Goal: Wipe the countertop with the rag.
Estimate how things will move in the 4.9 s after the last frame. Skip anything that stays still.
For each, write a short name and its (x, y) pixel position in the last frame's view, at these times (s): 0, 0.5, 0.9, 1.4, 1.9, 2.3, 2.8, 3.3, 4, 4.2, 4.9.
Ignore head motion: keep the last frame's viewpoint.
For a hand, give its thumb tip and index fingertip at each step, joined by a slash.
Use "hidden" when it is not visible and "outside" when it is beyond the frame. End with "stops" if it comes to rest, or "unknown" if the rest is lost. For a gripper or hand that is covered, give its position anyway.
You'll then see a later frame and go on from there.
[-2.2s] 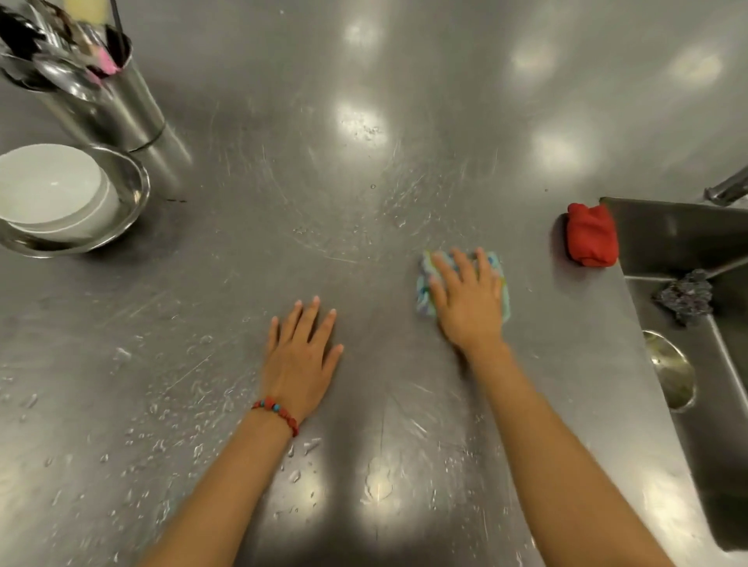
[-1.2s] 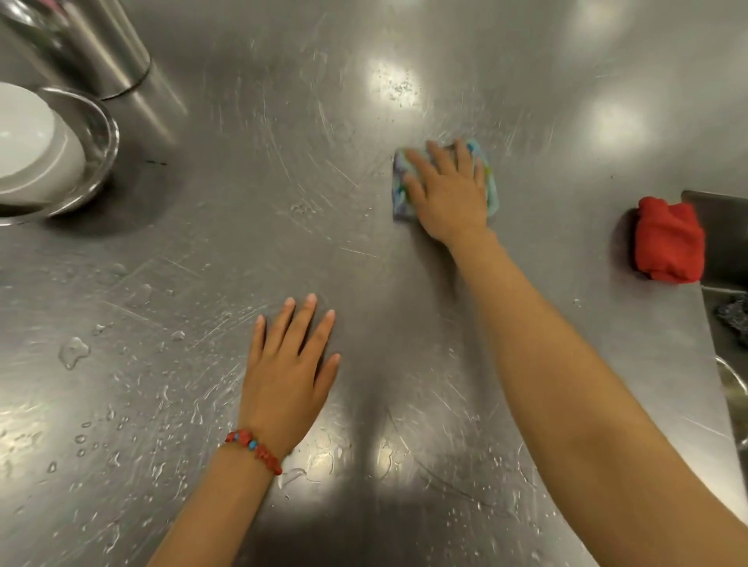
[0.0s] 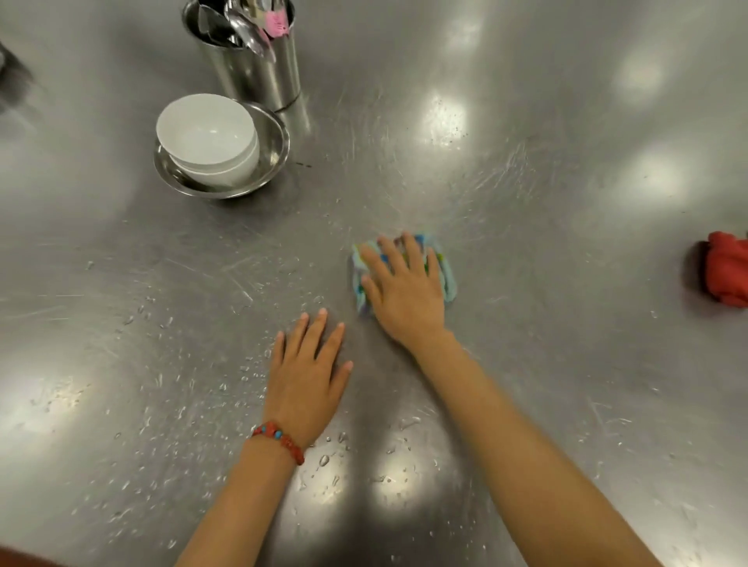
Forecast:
polka-dot light blue rag: (403, 274) (357, 263) (339, 199) (333, 176) (301, 225) (251, 288) (206, 304) (148, 315) (194, 343) (188, 439) (319, 388)
left hand: (349, 360)/(340, 322) (257, 359)/(250, 336) (247, 346)/(247, 345) (210, 346)/(217, 345) (204, 378)/(192, 338) (134, 385)/(132, 351) (74, 400)/(75, 366) (48, 414)/(61, 379) (43, 449)/(63, 411) (67, 465)/(85, 425) (157, 512)/(168, 463)
right hand: (365, 275)/(367, 248) (320, 261)/(326, 234) (306, 193)/(314, 171) (301, 163)/(310, 148) (263, 222)/(272, 198) (210, 294)/(216, 264) (164, 312)/(171, 282) (102, 325)/(110, 294) (150, 350)/(162, 314) (143, 458)/(151, 412) (277, 388)/(290, 349)

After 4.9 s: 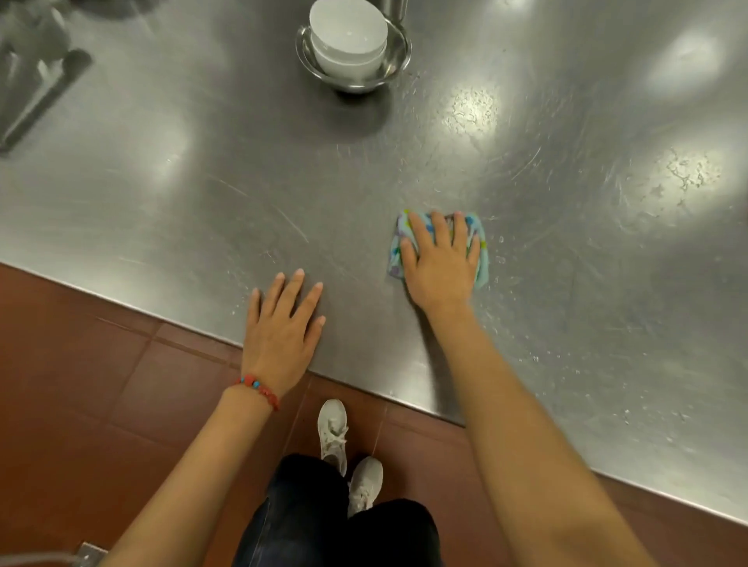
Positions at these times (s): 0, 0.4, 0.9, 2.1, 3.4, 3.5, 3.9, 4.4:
polka-dot light blue rag: (438, 248) (448, 271) (470, 312) (613, 418) (640, 372) (641, 334) (649, 356) (704, 377)
left hand: (321, 316)/(315, 294) (341, 307)/(341, 273) (361, 313)/(367, 279) (454, 346)/(457, 322) (555, 351)/(539, 324) (552, 350)/(537, 323) (576, 329)/(560, 303) (605, 317)/(587, 295)
right hand: (406, 243)/(412, 217) (414, 263)/(423, 238) (439, 298)/(452, 276) (584, 387)/(609, 369) (601, 358)/(606, 333) (605, 323)/(608, 301) (614, 345)/(616, 318) (670, 362)/(673, 334)

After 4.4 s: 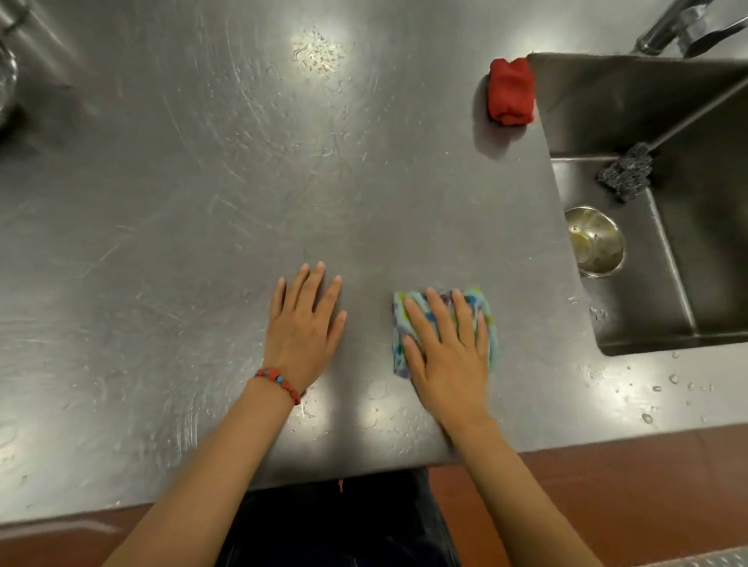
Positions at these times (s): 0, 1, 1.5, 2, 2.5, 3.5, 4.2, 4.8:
polka-dot light blue rag: (443, 332) (523, 398) (539, 305) (490, 208) (438, 135) (353, 97) (388, 197) (524, 205)
left hand: (340, 310)/(331, 285) (401, 329)/(395, 298) (415, 299)/(411, 268) (423, 284)/(406, 262) (390, 235)/(368, 219) (333, 195)/(310, 183) (354, 227)/(335, 235) (377, 250)/(357, 241)
right hand: (410, 330)/(414, 296) (485, 393)/(491, 354) (505, 301)/(508, 271) (457, 212)/(456, 185) (405, 141)/(402, 119) (322, 106)/(313, 84) (387, 181)/(414, 175) (532, 186)/(545, 194)

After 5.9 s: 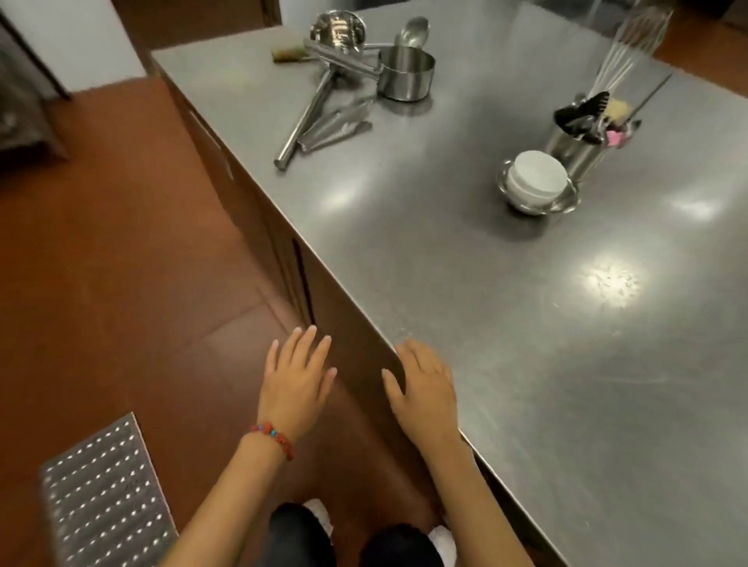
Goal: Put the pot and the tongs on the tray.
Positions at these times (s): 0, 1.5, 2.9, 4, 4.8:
small steel saucepan: (404, 74) (404, 74) (403, 71) (356, 43) outside
steel serving tongs: (335, 124) (335, 124) (337, 107) (318, 90) (129, 38)
left hand: (332, 370)/(323, 350) (270, 109)/(277, 115) (336, 47)/(332, 59) (296, 58)/(297, 66) (60, 39)/(63, 45)
right hand: (385, 368)/(395, 339) (319, 113)/(343, 124) (338, 107)/(334, 112) (320, 90)/(314, 93) (128, 37)/(123, 48)

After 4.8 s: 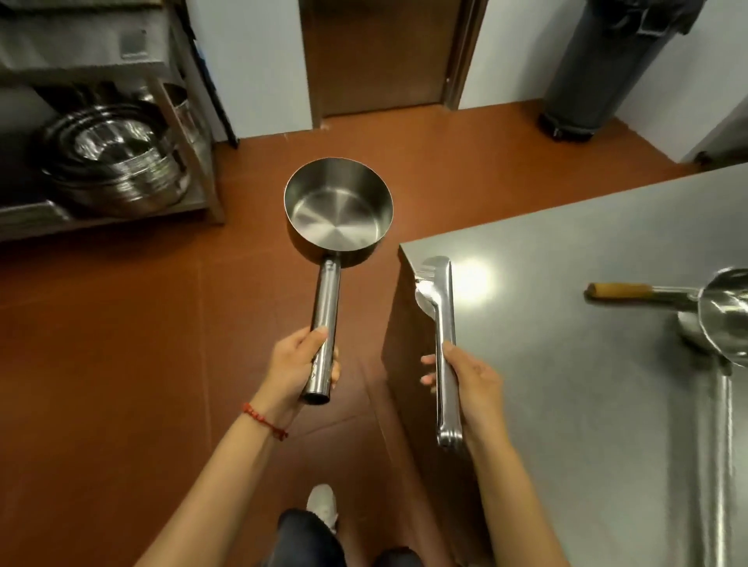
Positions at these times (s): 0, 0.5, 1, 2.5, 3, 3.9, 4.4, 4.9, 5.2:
small steel saucepan: (338, 213) (227, 119) (231, 23) outside outside outside outside outside outside
steel serving tongs: (443, 348) (325, 205) (313, 95) outside outside outside outside outside outside
left hand: (328, 326)/(333, 343) (241, 213)/(246, 219) (246, 98)/(250, 104) outside outside outside outside outside outside
right hand: (440, 344)/(424, 356) (322, 203)/(316, 206) (308, 91)/(305, 102) outside outside outside outside outside outside

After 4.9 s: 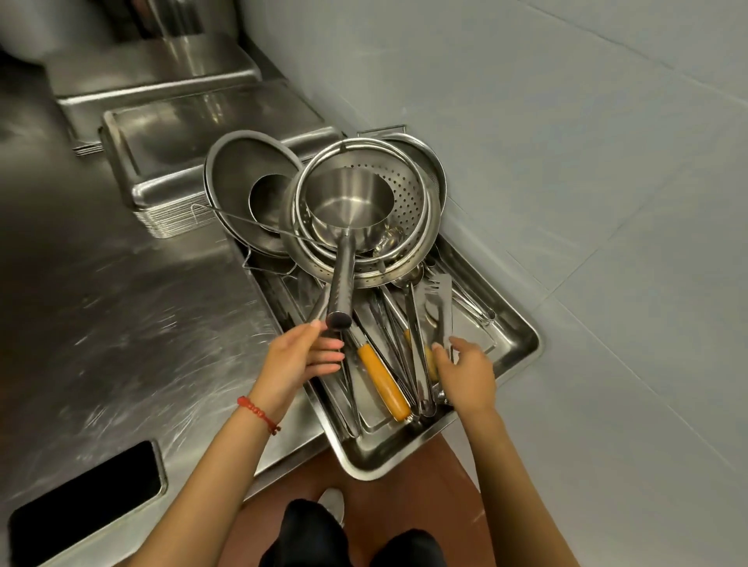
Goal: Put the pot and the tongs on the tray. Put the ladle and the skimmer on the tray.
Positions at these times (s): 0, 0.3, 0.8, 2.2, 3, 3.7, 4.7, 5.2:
left hand: (320, 319)/(333, 325) (329, 409)/(328, 390) outside unknown
right hand: (437, 342)/(445, 340) (430, 396)/(434, 379) (278, 548)/(284, 492) unknown

